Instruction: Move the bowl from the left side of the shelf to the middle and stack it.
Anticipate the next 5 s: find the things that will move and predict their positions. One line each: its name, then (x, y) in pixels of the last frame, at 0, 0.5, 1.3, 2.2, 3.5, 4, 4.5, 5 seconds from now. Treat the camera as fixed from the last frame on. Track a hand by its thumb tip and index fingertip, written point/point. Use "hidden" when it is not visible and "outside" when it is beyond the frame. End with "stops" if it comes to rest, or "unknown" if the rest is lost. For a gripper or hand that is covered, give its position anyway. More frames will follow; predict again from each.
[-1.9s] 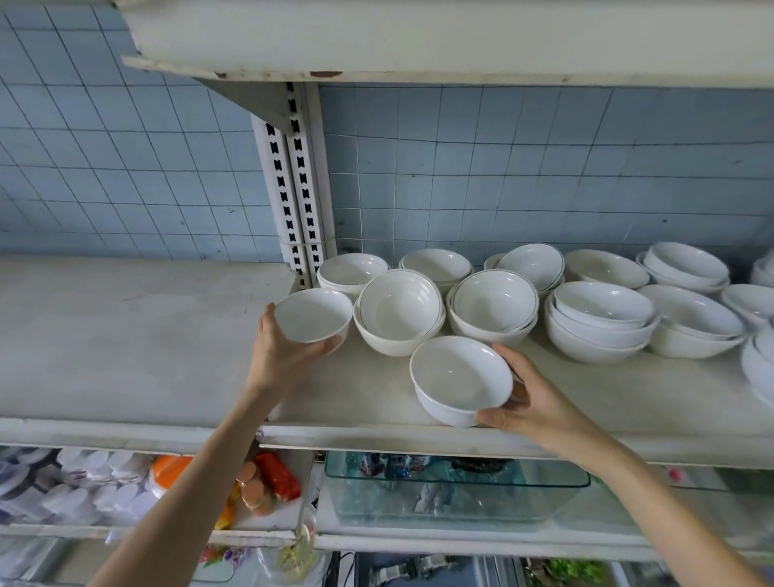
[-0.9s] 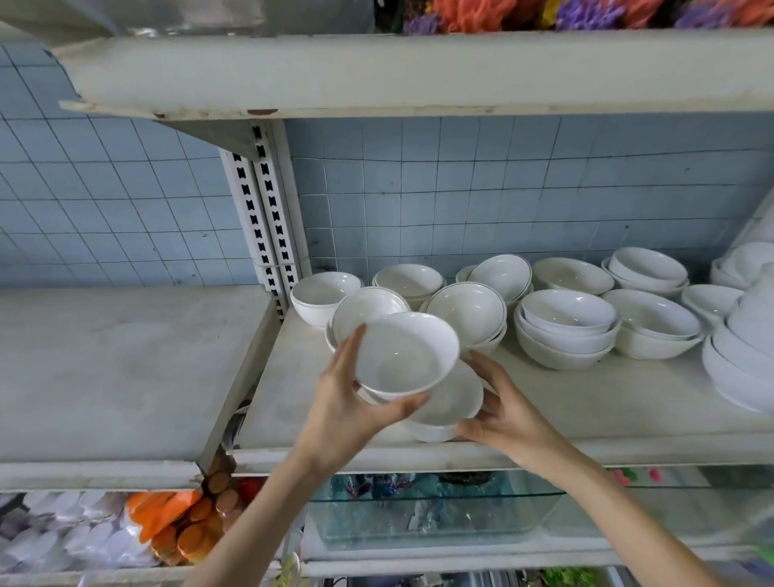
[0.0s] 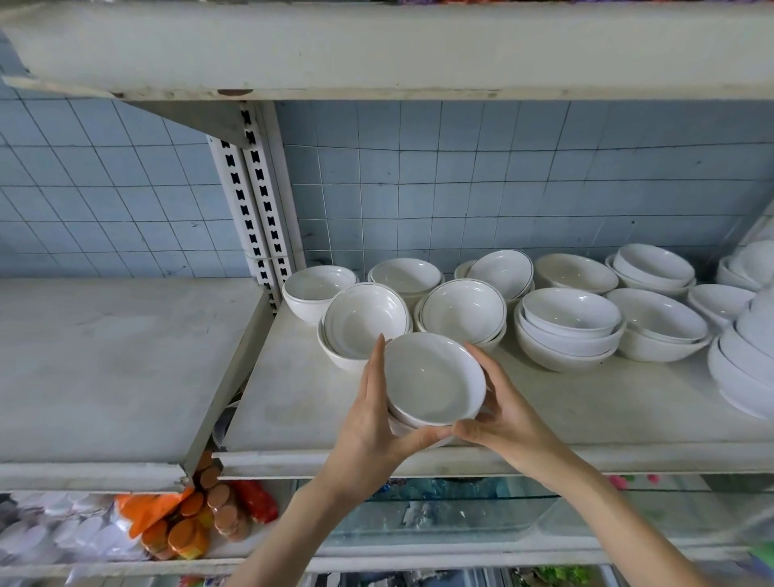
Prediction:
white bowl: (433, 381) (431, 381) (299, 397) (272, 369) stops
white bowl: (428, 432) (424, 429) (290, 455) (271, 414) stops
dark-rimmed shallow bowl: (366, 321) (366, 321) (366, 321) (366, 321) (365, 317) (375, 281) (433, 408) (429, 398)
left hand: (458, 422)/(383, 328) (441, 419)/(389, 349) (310, 467)/(249, 352) (287, 426)/(238, 339) (262, 393)/(226, 333) (299, 362)/(238, 298) (449, 467)/(384, 360) (437, 450)/(405, 363)
right hand: (450, 433)/(455, 345) (442, 429)/(450, 343) (292, 457)/(333, 351) (355, 349)/(352, 325) (382, 289)/(382, 290) (400, 259)/(406, 258) (456, 382)/(461, 382) (445, 442)/(441, 371)

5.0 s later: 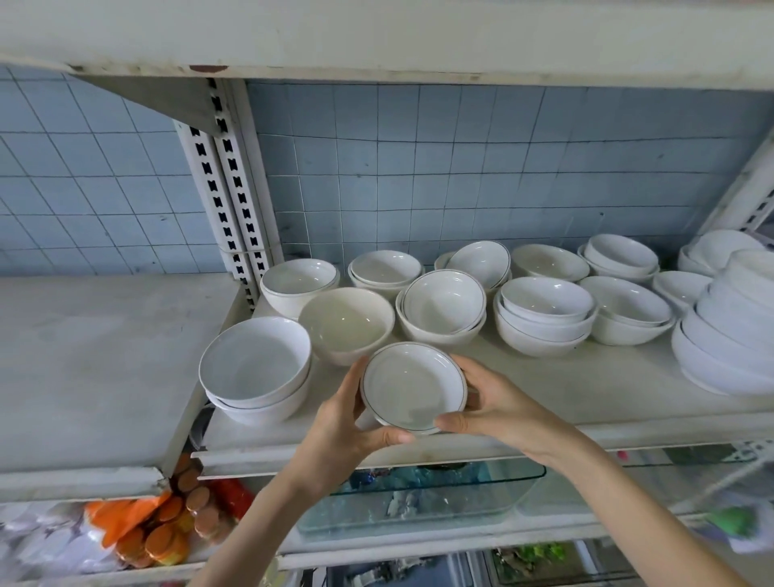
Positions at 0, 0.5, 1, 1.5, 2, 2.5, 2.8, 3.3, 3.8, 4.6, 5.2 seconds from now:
dark-rimmed shallow bowl: (414, 387) (414, 387) (413, 388) (413, 389) (413, 389) (414, 388) (412, 389) (381, 393) (379, 401) (414, 423) (416, 425)
dark-rimmed shallow bowl: (443, 303) (443, 303) (443, 303) (440, 300) (441, 297) (453, 262) (447, 317) (436, 371) (424, 373) (414, 373) (413, 374)
left hand: (423, 437)/(389, 353) (415, 437)/(388, 356) (413, 431)/(383, 357) (413, 431)/(386, 359) (408, 431)/(384, 358) (407, 435)/(379, 359) (409, 435)/(380, 357) (418, 428)/(385, 351) (436, 420)/(377, 339) (418, 414)/(384, 347) (414, 420)/(383, 348)
right hand: (431, 429)/(424, 360) (433, 423)/(425, 358) (482, 287)/(476, 279) (464, 290)/(468, 290) (461, 274)/(457, 274) (478, 242)/(478, 236) (466, 287)/(466, 282) (457, 343)/(458, 336) (444, 347)/(444, 342) (435, 419)/(430, 348) (442, 412)/(434, 348)

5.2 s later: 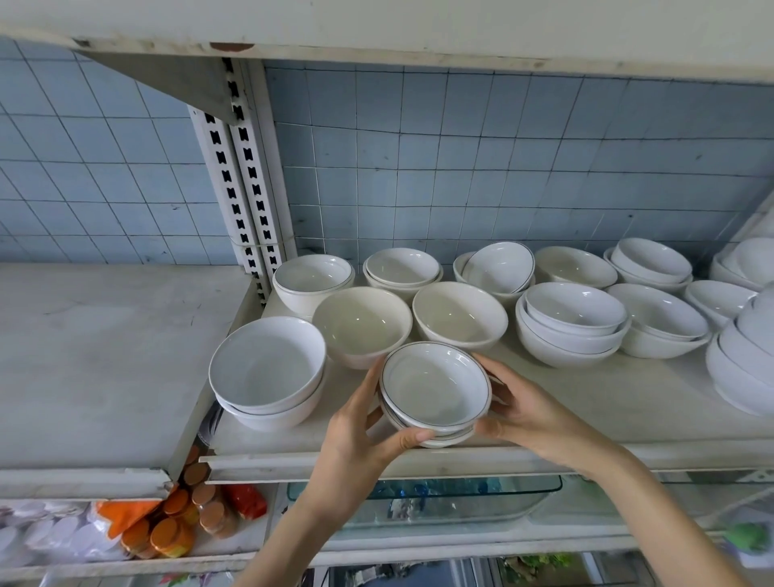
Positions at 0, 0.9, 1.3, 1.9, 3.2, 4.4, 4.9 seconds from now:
dark-rimmed shallow bowl: (435, 387) (434, 388) (434, 388) (435, 388) (438, 434) stops
dark-rimmed shallow bowl: (497, 267) (501, 267) (501, 267) (506, 233) (439, 380) stops
left hand: (433, 434)/(401, 356) (427, 442)/(405, 365) (426, 440)/(407, 367) (429, 437)/(406, 365) (435, 436)/(399, 356) (432, 414)/(401, 363) (429, 415)/(403, 355)
right hand: (466, 430)/(454, 356) (518, 261)/(522, 250) (536, 269)/(529, 270) (544, 232)/(534, 217) (476, 354)/(453, 322) (464, 419)/(453, 339) (461, 418)/(454, 341)

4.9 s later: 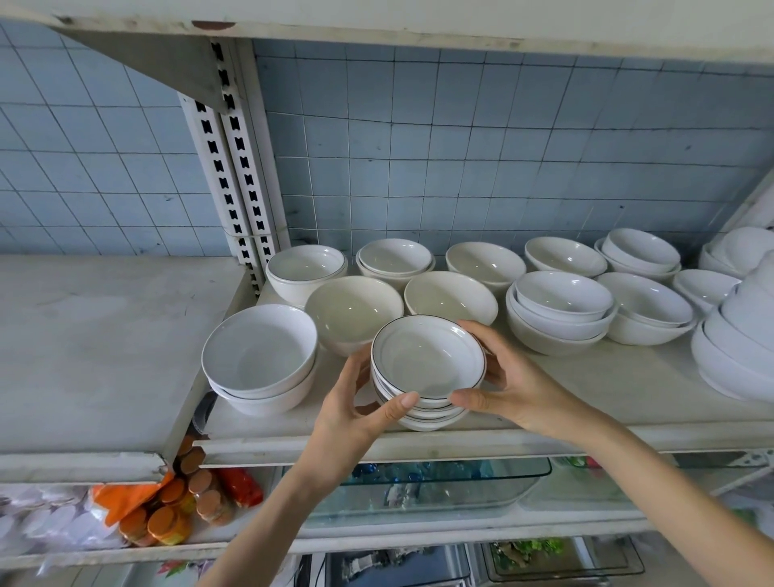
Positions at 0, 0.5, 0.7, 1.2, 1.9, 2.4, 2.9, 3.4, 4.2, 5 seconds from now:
small white bowl: (394, 257) (394, 257) (394, 257) (394, 257) (388, 255) (388, 256) (391, 256) (390, 257) (412, 227) (397, 280)
left hand: (418, 397)/(393, 341) (415, 398)/(392, 341) (415, 401)/(391, 342) (412, 396)/(389, 342) (414, 395)/(388, 340) (413, 393)/(387, 339) (411, 395)/(387, 341) (414, 395)/(389, 341) (392, 310)/(365, 268) (410, 319)/(368, 263)
right hand: (448, 399)/(444, 327) (476, 343)/(459, 304) (464, 306)/(452, 287) (417, 276)/(416, 262) (396, 279)/(400, 279) (404, 266)/(404, 274) (406, 271)/(403, 276) (408, 258)/(409, 267) (444, 214)/(433, 214) (445, 298)/(431, 224)

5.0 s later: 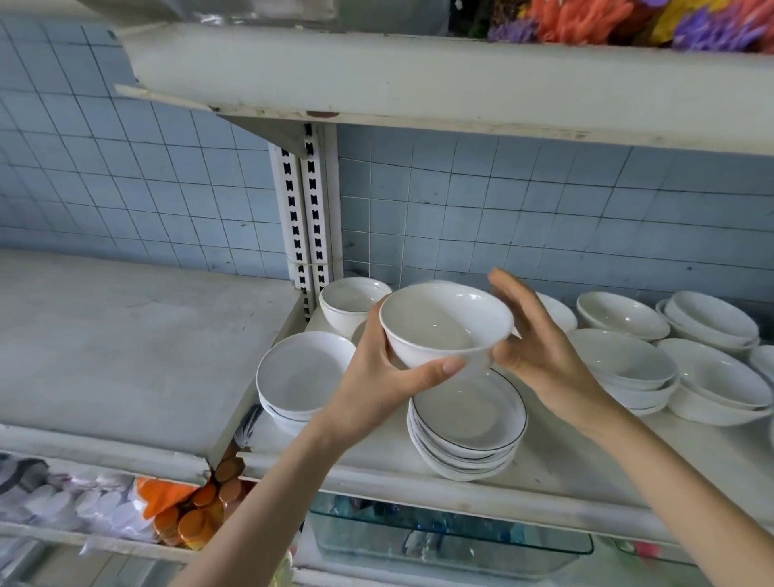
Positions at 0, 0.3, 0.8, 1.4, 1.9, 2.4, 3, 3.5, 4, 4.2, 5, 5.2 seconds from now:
white bowl: (305, 375) (305, 375) (305, 375) (305, 375) (305, 375) (307, 406) (309, 407) (308, 406) (310, 407) (308, 408) (319, 397) (321, 397)
white bowl: (289, 424) (289, 424) (289, 424) (289, 424) (289, 424) (306, 427) (309, 423) (309, 422) (309, 420) (309, 421) (320, 409) (321, 409)
small white bowl: (446, 327) (400, 327) (309, 344) (307, 364) (306, 364) (308, 363) (309, 365) (309, 363) (309, 363) (309, 362) (320, 354) (320, 354)
cream bowl: (362, 333) (362, 333) (362, 333) (362, 333) (362, 333) (362, 333) (398, 351) (400, 345) (401, 317) (421, 282) (447, 286) (443, 287)
left hand: (456, 366)/(418, 305) (399, 366)/(366, 296) (302, 394)/(290, 315) (302, 415)/(291, 337) (304, 424)/(285, 335) (308, 413)/(279, 326) (332, 427)/(283, 343) (331, 429)/(281, 341) (332, 428)/(281, 344) (331, 430)/(280, 347) (340, 415)/(290, 339) (343, 415)/(291, 338)
right hand: (493, 352)/(483, 276) (428, 339)/(416, 293) (323, 383)/(332, 311) (330, 399)/(326, 333) (328, 392)/(325, 335) (353, 366)/(351, 324) (421, 332)/(431, 320) (421, 319)/(421, 319) (427, 294)/(430, 298) (448, 268)/(452, 267) (484, 277)/(485, 282) (479, 277)/(480, 283)

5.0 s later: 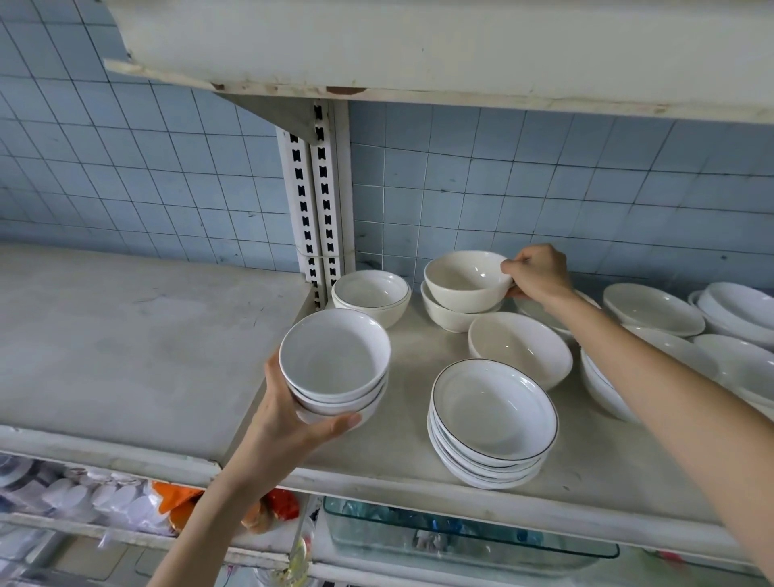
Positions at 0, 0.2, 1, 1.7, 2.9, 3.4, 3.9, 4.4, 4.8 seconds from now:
white bowl: (335, 402) (337, 402) (338, 402) (341, 396) (340, 396) (343, 394) (372, 336) (381, 312) (384, 304)
white bowl: (336, 415) (337, 414) (339, 415) (345, 409) (339, 405) (343, 402) (375, 347) (386, 327) (385, 318)
small white bowl: (335, 356) (336, 356) (340, 353) (348, 349) (327, 340) (332, 338) (370, 295) (383, 276) (385, 261)
nested pair of white bowls: (370, 297) (370, 297) (370, 297) (370, 297) (367, 289) (372, 263) (439, 240) (471, 248) (477, 261)
left hand: (359, 422)/(303, 339) (361, 423)/(304, 338) (364, 423)/(305, 339) (363, 419)/(306, 339) (363, 412)/(305, 334) (368, 407)/(309, 333) (391, 352)/(339, 293) (398, 328)/(353, 281) (401, 326)/(318, 245)
right hand: (505, 270)/(506, 275) (500, 270)/(501, 275) (506, 287)/(513, 292) (486, 267)/(487, 252) (384, 319)/(393, 306) (386, 282)/(406, 270) (448, 265)/(478, 254) (478, 274)/(509, 267) (488, 293)/(516, 287)

